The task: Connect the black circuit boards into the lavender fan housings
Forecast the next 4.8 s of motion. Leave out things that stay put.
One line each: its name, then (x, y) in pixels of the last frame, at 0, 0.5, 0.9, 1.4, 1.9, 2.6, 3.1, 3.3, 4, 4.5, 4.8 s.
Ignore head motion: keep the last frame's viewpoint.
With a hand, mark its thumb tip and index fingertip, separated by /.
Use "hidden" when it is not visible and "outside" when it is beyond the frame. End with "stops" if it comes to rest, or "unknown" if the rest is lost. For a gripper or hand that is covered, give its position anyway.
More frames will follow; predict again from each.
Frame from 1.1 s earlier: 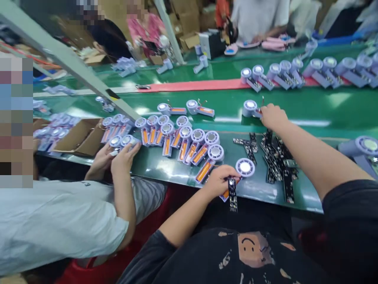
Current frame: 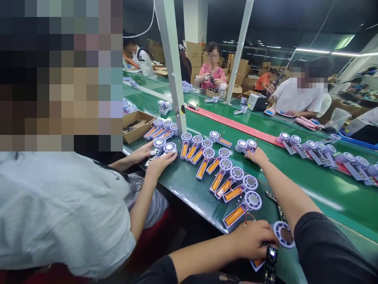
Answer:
lavender fan housing: (275, 241) (273, 243) (271, 239) (271, 242) (272, 245) (268, 225) (267, 223) (271, 239) (275, 240) (272, 239) (275, 247)
black circuit board: (270, 263) (266, 269) (264, 266) (262, 270) (288, 283) (282, 256) (277, 255) (283, 263) (283, 265) (286, 265) (289, 273)
lavender fan housing: (252, 147) (267, 164) (253, 169) (254, 171) stops
lavender fan housing: (243, 148) (257, 167) (244, 171) (246, 173) stops
left hand: (272, 253)/(278, 248) (268, 248)/(276, 250) (268, 245)/(275, 247) (268, 249)/(276, 253) (272, 251)/(273, 251) (266, 229)/(261, 231) (264, 234)/(260, 230) (269, 248)/(270, 245) (269, 240)/(279, 230) (267, 230)/(281, 218) (268, 240)/(288, 238)
right hand: (244, 156)/(251, 151) (258, 176)/(262, 166) (248, 182)/(246, 169) (287, 265)/(285, 273) (283, 278)/outside (283, 265)/(279, 243) (281, 263)/(276, 246) (281, 267)/(279, 248) (282, 269)/(278, 248) (289, 274)/(282, 253) (293, 283)/(282, 258)

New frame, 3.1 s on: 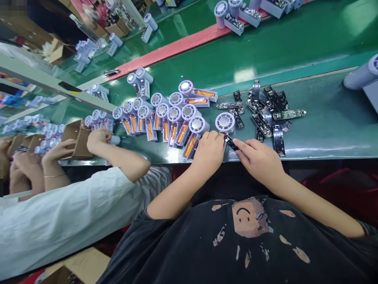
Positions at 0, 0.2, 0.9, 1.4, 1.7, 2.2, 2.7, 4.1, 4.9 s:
lavender fan housing: (224, 129) (228, 140) (228, 139) (229, 139) (228, 144) (226, 140) (228, 140) (233, 146) (229, 144)
black circuit board: (235, 148) (241, 149) (243, 150) (243, 149) (245, 153) (242, 154) (242, 151) stops
left hand: (222, 140)/(223, 139) (225, 147)/(231, 144) (222, 142)/(230, 129) (222, 136)/(233, 117) (222, 143)/(239, 130) (224, 143)/(233, 131) (224, 144)/(235, 131) unknown
right hand: (238, 151)/(234, 142) (240, 152)/(238, 141) (242, 153)/(238, 141) (245, 153)/(240, 143) (248, 157)/(240, 147) (246, 160)/(241, 149) (246, 155)/(241, 146) (240, 158)/(242, 143) (245, 162)/(249, 152)

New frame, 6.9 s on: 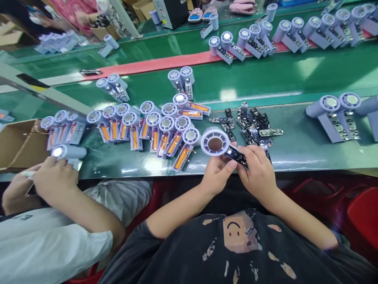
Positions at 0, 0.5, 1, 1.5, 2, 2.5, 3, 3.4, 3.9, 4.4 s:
lavender fan housing: (223, 147) (215, 149) (221, 150) (221, 152) (222, 152) (222, 153) (276, 139) (311, 121) (309, 113) (309, 113)
black circuit board: (237, 156) (219, 165) (221, 168) (221, 169) (221, 169) (221, 170) (287, 144) (317, 133) (320, 121) (320, 121)
lavender fan housing: (188, 145) (188, 145) (188, 145) (188, 145) (188, 145) (188, 145) (188, 145) (192, 148) (214, 143) (213, 144)
left hand: (236, 162)/(236, 146) (230, 160)/(232, 151) (231, 164)/(233, 151) (231, 166)/(234, 153) (231, 165)/(233, 153) (231, 165)/(233, 152) (208, 174)/(216, 161) (191, 167)/(187, 152) (207, 155)/(211, 152) (210, 155)/(211, 154)
right hand: (236, 161)/(236, 148) (224, 178)/(228, 150) (226, 180)/(230, 153) (226, 180)/(230, 154) (226, 180)/(230, 154) (225, 180)/(229, 153) (273, 158)/(271, 146) (307, 134)/(313, 129) (252, 152)/(249, 146) (238, 157)/(233, 151)

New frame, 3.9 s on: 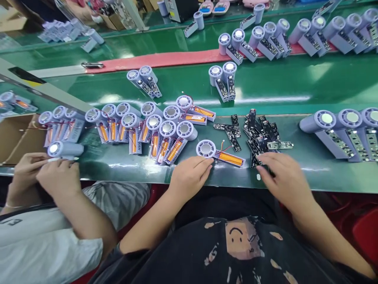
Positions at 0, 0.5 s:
right hand: (258, 167)/(255, 159) (243, 171)/(238, 164)

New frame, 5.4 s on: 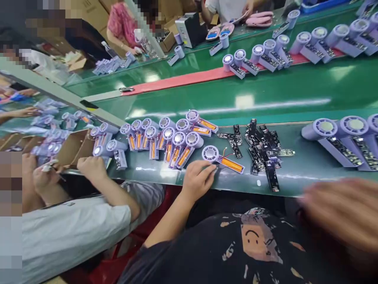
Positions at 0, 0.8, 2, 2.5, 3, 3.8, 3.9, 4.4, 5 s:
lavender fan housing: (220, 159) (216, 163) (218, 166) (215, 163) stops
black circuit board: (235, 148) (235, 148) (240, 153) (209, 157) (207, 181) (204, 178) stops
left hand: (213, 170)/(216, 167) (213, 177)/(216, 174) (236, 155)/(243, 156) (216, 151)/(213, 148) (213, 181)/(212, 183) (210, 178)/(210, 180) (211, 178)/(210, 179) (207, 180)/(212, 175) (208, 178)/(209, 178)

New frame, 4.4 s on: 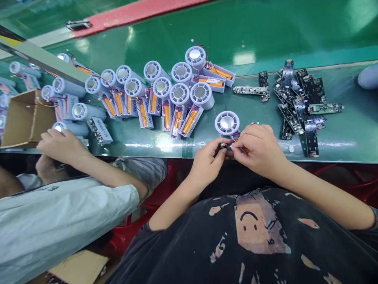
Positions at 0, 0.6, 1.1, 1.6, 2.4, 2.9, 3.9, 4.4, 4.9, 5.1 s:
black circuit board: (224, 146) (224, 147) (222, 146) (225, 146) (230, 147) (232, 146) (227, 149) (225, 150) stops
left hand: (225, 150)/(231, 143) (227, 148)/(231, 146) (232, 144)/(229, 147) (224, 150)/(231, 140) (225, 150)/(234, 141) (226, 150)/(234, 140) (225, 153)/(230, 139) (230, 155)/(230, 142) (227, 150)/(229, 143) (230, 151)/(228, 149)
right hand: (235, 144)/(237, 152) (233, 145)/(233, 151) (235, 144)/(229, 146) (234, 144)/(234, 152) (235, 143)/(238, 153) (236, 143)/(239, 153) (242, 145)/(242, 136) (258, 140)/(256, 134) (238, 146)/(229, 148) (235, 146)/(222, 142)

